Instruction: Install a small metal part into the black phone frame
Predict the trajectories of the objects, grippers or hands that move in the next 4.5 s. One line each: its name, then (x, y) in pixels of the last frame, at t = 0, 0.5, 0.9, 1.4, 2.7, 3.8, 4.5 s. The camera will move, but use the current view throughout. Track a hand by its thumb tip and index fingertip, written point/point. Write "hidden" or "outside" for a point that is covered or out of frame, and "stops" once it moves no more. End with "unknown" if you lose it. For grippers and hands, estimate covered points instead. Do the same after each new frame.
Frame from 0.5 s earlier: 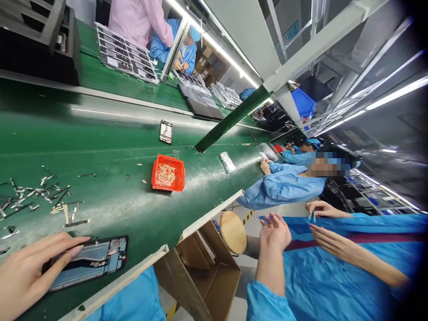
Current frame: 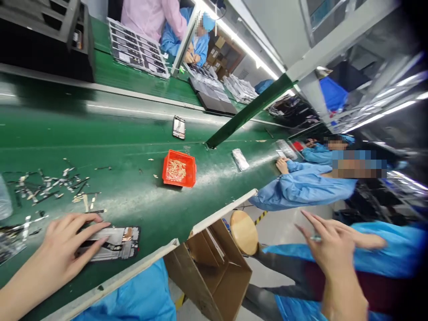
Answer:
black phone frame: (109, 243) (116, 240) (113, 240) (115, 240) (116, 236) (106, 246) (107, 247)
light blue tweezers: (316, 238) (221, 232) (143, 228) (141, 228) (138, 231) (122, 244) (129, 235)
left hand: (100, 239)/(111, 223) (114, 261)/(112, 222) (114, 263)/(106, 216) (109, 263)/(112, 225) (116, 256)/(104, 241) (107, 266)/(101, 238) (107, 265)/(99, 245)

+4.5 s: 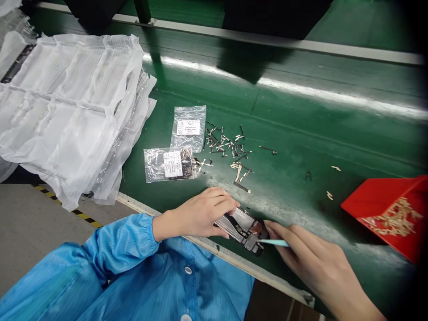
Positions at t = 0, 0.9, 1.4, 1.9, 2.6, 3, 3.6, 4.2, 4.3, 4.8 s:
black phone frame: (239, 226) (239, 226) (242, 227) (240, 224) (239, 223) (239, 222) (237, 222) (249, 224) (239, 232) (219, 230)
light blue tweezers: (274, 243) (278, 243) (277, 243) (277, 240) (310, 198) hidden hidden hidden hidden hidden
left hand: (232, 241)/(234, 219) (233, 242)/(232, 218) (233, 243)/(228, 221) (234, 243)/(229, 220) (222, 213)/(219, 189) (213, 199)/(210, 199) (211, 222)/(230, 193) (215, 219)/(225, 189) (218, 223)/(231, 194) (199, 213)/(208, 204)
right hand: (276, 238)/(267, 224) (275, 242)/(277, 243) (274, 239)/(275, 240) (273, 236)/(275, 236) (303, 199)/(303, 193) unknown

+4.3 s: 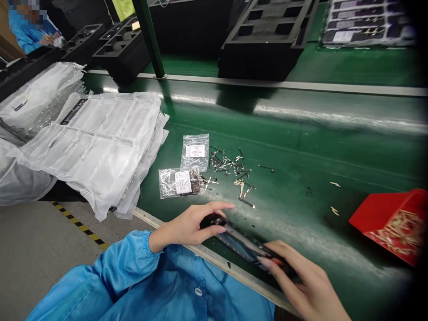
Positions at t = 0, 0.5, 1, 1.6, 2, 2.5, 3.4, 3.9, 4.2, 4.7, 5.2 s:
black phone frame: (246, 247) (228, 246) (225, 242) (246, 248) stops
small black and metal strip part: hidden hidden hidden (254, 189) (253, 185) (255, 187) (257, 189) (254, 186) (252, 189) (251, 188) (271, 193)
left hand: (225, 234)/(234, 207) (208, 227)/(216, 220) (212, 237)/(217, 225) (249, 200)/(250, 193) (259, 183)/(248, 185) (261, 180)/(251, 187) (260, 180)/(261, 175) (258, 175)/(251, 164) (258, 178)/(257, 168) (254, 177)/(258, 167) (267, 185)/(268, 185)
right hand: (268, 259)/(262, 252) (231, 205)/(226, 200) (236, 178)/(227, 179) (263, 192)/(259, 192) (257, 187)/(256, 192) (264, 189)/(255, 191) (264, 193)/(256, 193) (264, 189)/(260, 189) (260, 190)/(253, 192) (260, 191)/(252, 192) (287, 201)/(277, 200)

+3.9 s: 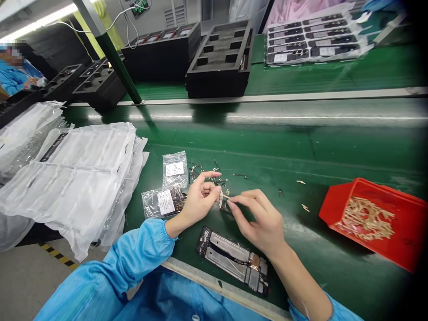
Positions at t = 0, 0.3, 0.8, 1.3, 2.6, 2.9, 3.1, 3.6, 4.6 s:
small black and metal strip part: (225, 198) (224, 201) (222, 201) (239, 203) (243, 237) (247, 238) (248, 236) (251, 256) (248, 256)
left hand: (225, 188)/(221, 177) (226, 190)/(226, 180) (223, 190)/(226, 179) (232, 196)/(238, 195) (239, 243)/(231, 253) (246, 242)/(251, 243) (252, 249)/(258, 235) (244, 271)/(235, 247) (233, 281)/(225, 259)
right hand: (232, 200)/(231, 200) (230, 202)/(225, 204) (228, 203)/(225, 204) (252, 209)/(246, 209) (253, 243)/(244, 238) unknown

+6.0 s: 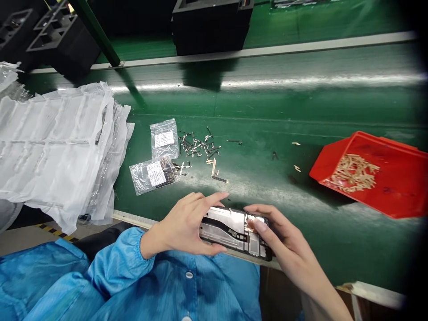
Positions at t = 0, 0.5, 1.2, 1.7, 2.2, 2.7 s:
black phone frame: (235, 233) (227, 225) (227, 224) (218, 218) (226, 231) (230, 236)
small black and metal strip part: (235, 210) (230, 214) (226, 219) (220, 215) (222, 228) hidden
left hand: (229, 251)/(229, 194) (224, 216)/(223, 203) (207, 209)/(209, 222) (208, 208)/(214, 218) (205, 219)/(213, 228) (207, 227)/(224, 235)
right hand: (252, 219)/(247, 212) (253, 220)/(247, 222) (250, 229)/(247, 232) (233, 218)/(229, 219) (241, 234)/(239, 232) (238, 236)/(235, 235)

